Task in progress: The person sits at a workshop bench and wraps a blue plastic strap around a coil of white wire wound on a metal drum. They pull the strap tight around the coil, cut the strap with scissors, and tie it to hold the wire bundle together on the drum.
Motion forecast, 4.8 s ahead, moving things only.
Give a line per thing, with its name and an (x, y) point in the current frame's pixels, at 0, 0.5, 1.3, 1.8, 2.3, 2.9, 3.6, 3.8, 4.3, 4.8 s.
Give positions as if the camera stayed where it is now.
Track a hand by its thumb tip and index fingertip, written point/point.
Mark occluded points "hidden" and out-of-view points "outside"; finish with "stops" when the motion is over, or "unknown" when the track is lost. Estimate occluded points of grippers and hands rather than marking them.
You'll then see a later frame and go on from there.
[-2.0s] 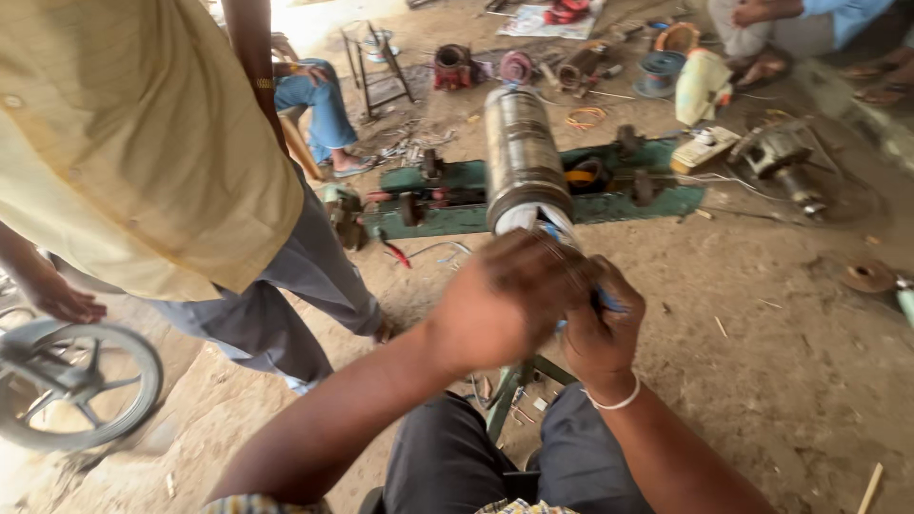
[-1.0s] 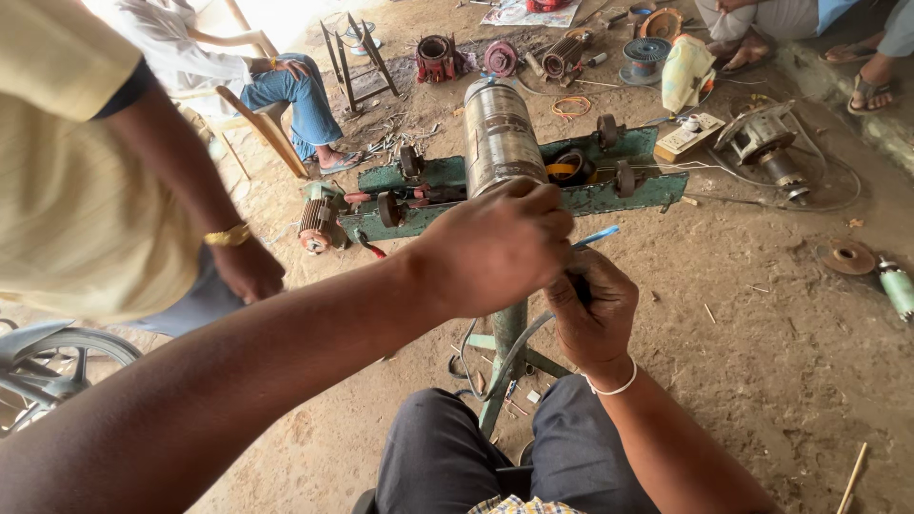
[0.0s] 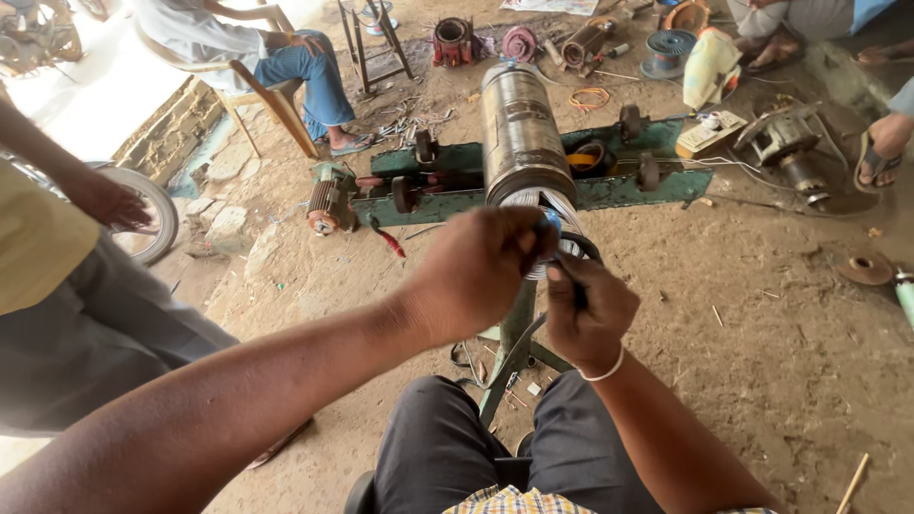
blue plastic strap: (553, 221) (557, 235) (549, 236) (573, 255) (557, 281) (594, 270) (615, 287) stops
black and grey cable: (531, 331) (535, 331) (539, 318) (541, 309) stops
left hand: (527, 236)/(541, 255) (552, 219)/(567, 228) (537, 289)/(540, 273) (470, 294)/(460, 286) (528, 316)/(523, 301) (453, 373)/(443, 360) (511, 421)/(518, 406) (533, 480)/(545, 464) (533, 466)/(535, 433) (589, 472)/(595, 429)
right hand: (557, 265)/(564, 253) (549, 281)/(553, 275) (580, 283)/(596, 280) (595, 267)/(631, 277) (624, 279)/(645, 290) (681, 352)/(685, 344) (579, 423)/(575, 406) (574, 451)/(561, 427) (609, 448)/(623, 406) (678, 469)/(684, 438)

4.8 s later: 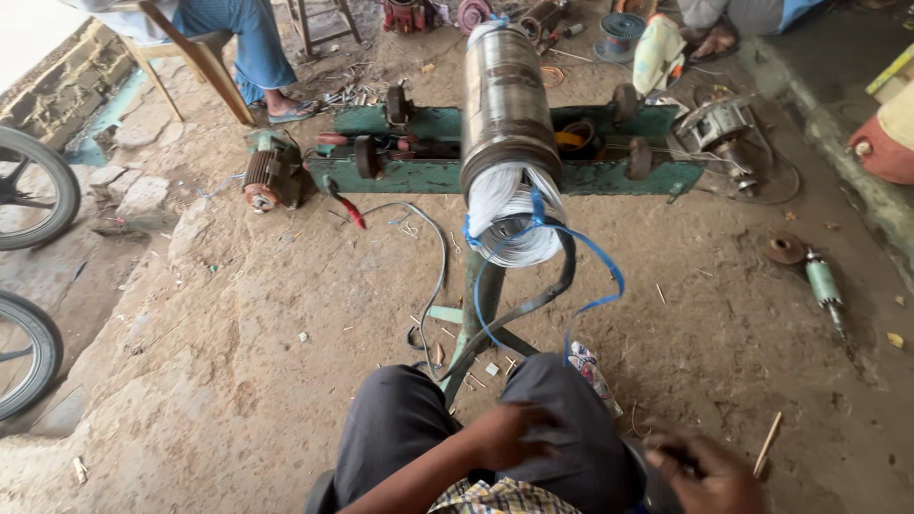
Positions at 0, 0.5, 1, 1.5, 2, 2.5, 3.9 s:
blue plastic strap: (618, 278) (618, 278) (618, 278) (618, 278) (565, 314) (505, 330) (481, 299)
blue-handled scissors: hidden (583, 397) (665, 473) (662, 404) (652, 392) (636, 391) (508, 325)
left hand: (562, 457)/(566, 413) (585, 379)/(595, 383) (689, 467)/(705, 399) (597, 282)/(594, 213) (585, 240)/(560, 214) (476, 220)/(526, 187) (485, 208)/(467, 225)
right hand: (645, 447)/(650, 417) (616, 429)/(593, 396) (623, 487)/(617, 455) (683, 473)/(617, 405) (671, 460)/(604, 396) (657, 457)/(590, 397) (532, 368)/(467, 349)

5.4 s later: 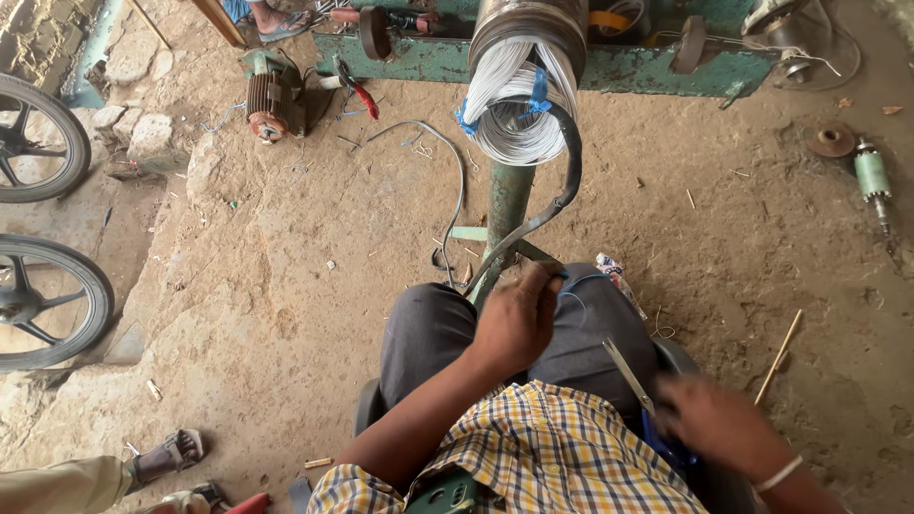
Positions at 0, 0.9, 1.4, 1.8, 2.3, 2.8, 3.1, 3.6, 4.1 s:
blue plastic strap: (583, 281) (596, 288) (634, 240) (620, 234) (596, 224) (652, 219) (651, 108) (557, 203) (675, 80)
metal drum with white wire coil: (530, 36) (530, 36) (530, 36) outside outside outside outside outside outside
black and grey cable: (543, 217) (543, 217) (543, 217) (570, 207) (569, 197) (611, 179) (603, 201) (559, 218) (576, 217)
green swivel stand with rollers: (536, 49) (536, 49) (536, 49) (539, 29) (534, 30) (545, 31) stops
left hand: (559, 283)/(561, 272) (461, 129)/(485, 97) (481, 147)/(504, 103) (605, 115)/(639, 78) (601, 86)/(631, 47) (583, 123)/(597, 61) (595, 140)/(618, 76) (603, 130)/(622, 55) (600, 126)/(643, 81)
right hand: (655, 424)/(660, 389) (578, 286)/(585, 267) (614, 248)/(634, 193) (579, 129)/(572, 133) (586, 113)/(612, 31) (597, 142)/(609, 53) (623, 156)/(629, 163) (641, 154)/(610, 154) (647, 136)/(643, 126)

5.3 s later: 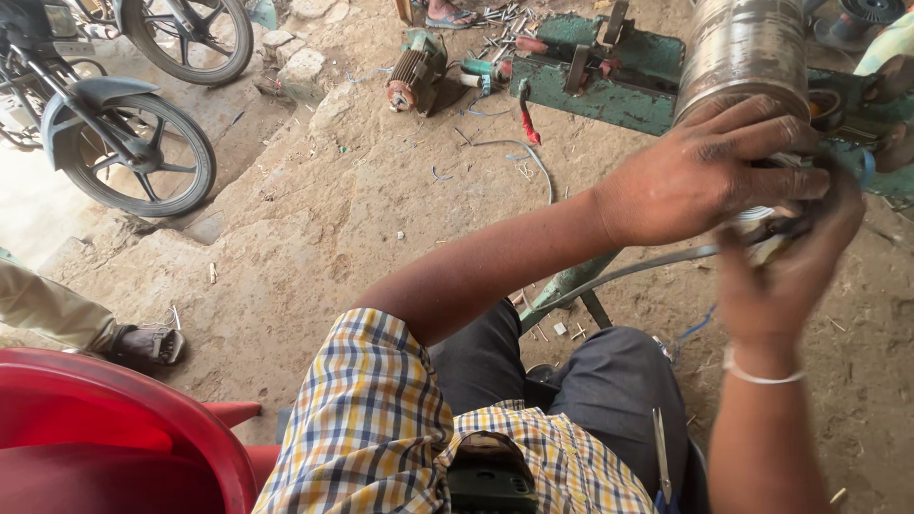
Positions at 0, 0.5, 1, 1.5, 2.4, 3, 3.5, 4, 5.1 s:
blue plastic strap: (861, 168) (707, 314) (826, 171) (845, 157) (844, 141) (832, 153) outside (862, 165) (786, 202)
metal drum with white wire coil: (744, 71) (747, 57) (744, 65) (748, 68) (749, 63) (752, 60) (749, 63) (750, 55) (757, 50)
green swivel stand with rollers: (728, 107) (728, 107) (728, 107) (728, 107) (728, 107) (728, 107) (733, 99) (732, 100) (739, 87)
left hand: (773, 211)/(831, 179) (735, 181)/(797, 110) (707, 183)/(744, 106) (716, 176)/(743, 114) (685, 171)/(752, 129) (691, 166)/(737, 119) (668, 162)/(699, 100) (628, 154)/(676, 93) (692, 181)/(739, 84)
right hand: (712, 222)/(814, 172) (766, 184)/(828, 102) (719, 216)/(824, 129) (753, 202)/(781, 203) (732, 195)/(780, 142) (735, 183)/(765, 171) outside (883, 170)/(908, 166) (711, 199)/(774, 119)

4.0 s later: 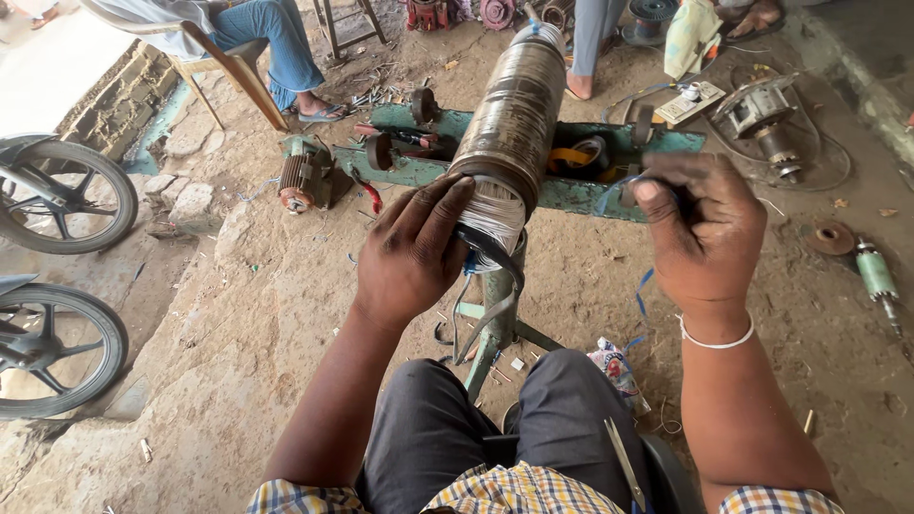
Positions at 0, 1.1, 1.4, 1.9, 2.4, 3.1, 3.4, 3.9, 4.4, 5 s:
blue plastic strap: (628, 186) (582, 237) (569, 252) (605, 173) (544, 180) (573, 269) (573, 285) (520, 287) (463, 289) (570, 258)
green swivel stand with rollers: (517, 164) (514, 156) (514, 160) (512, 160) (515, 158) (519, 159) (523, 161) (534, 157) (514, 166) (508, 163)
left hand: (457, 231)/(465, 177) (514, 238)/(500, 164) (498, 237)/(493, 176) (482, 225)/(478, 186) (479, 228)/(472, 180) (462, 237)/(443, 228) (472, 252)/(453, 228) (464, 275)/(458, 258) (470, 344)/(467, 325) (467, 238)/(476, 191)
right hand: (642, 187)/(658, 177) (536, 246)/(542, 178) (523, 263)/(551, 204) (626, 187)/(618, 164) (539, 157)/(528, 146) (521, 192)/(500, 178) (507, 197)/(486, 181) (498, 233)/(481, 205) (474, 308)/(470, 291) (634, 205)/(640, 203)

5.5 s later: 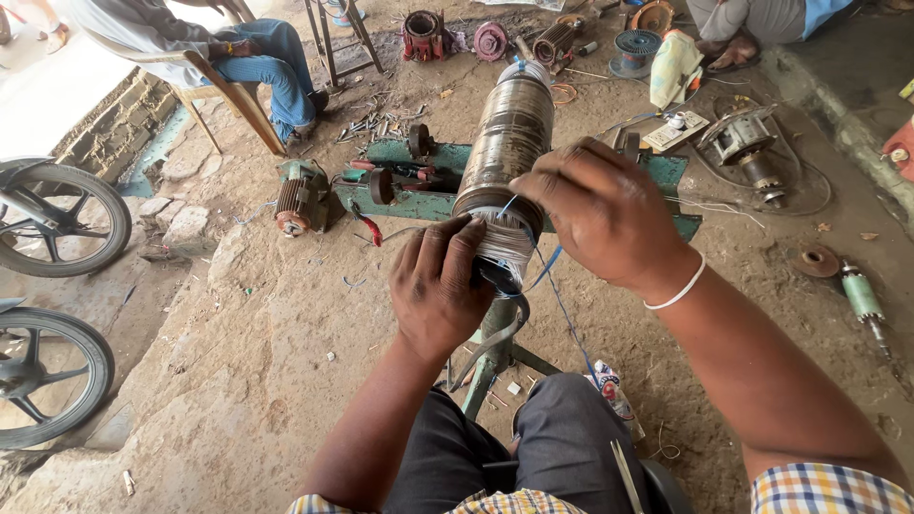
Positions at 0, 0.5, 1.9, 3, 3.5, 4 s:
blue plastic strap: (546, 257) (549, 255) (553, 282) (552, 298) (578, 285) (577, 267)
left hand: (485, 259)/(477, 218) (469, 260)/(475, 221) (502, 286)/(477, 269) (531, 355)/(536, 339) (511, 290)/(526, 238) (516, 266)/(521, 231)
right hand: (543, 194)/(517, 181) (550, 205)/(512, 185) (524, 214)/(506, 203) (555, 319)/(538, 321) (533, 307)/(582, 305) (582, 267)/(609, 306)

